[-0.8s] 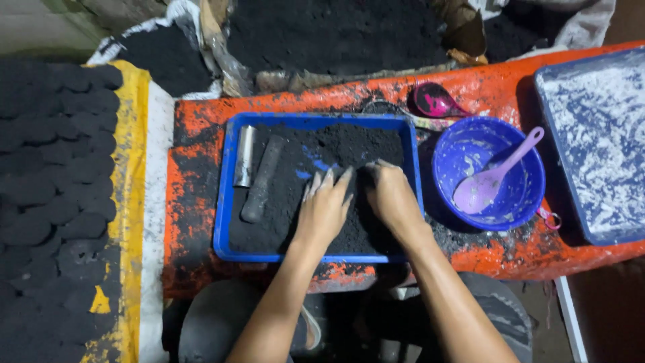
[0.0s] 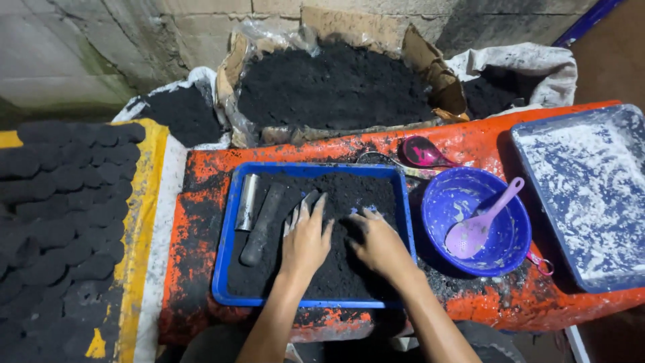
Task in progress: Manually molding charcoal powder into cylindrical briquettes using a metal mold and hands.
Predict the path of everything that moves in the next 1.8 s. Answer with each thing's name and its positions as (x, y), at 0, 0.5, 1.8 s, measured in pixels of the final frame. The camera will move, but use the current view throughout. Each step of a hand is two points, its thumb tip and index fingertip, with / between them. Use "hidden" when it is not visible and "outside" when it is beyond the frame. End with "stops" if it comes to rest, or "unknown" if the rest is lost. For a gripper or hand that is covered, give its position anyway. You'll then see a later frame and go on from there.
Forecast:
left hand: (332, 222)/(325, 194) (339, 203)/(327, 198) (313, 201)/(307, 203)
right hand: (352, 245)/(349, 216) (366, 230)/(367, 205) (336, 260)/(327, 233)

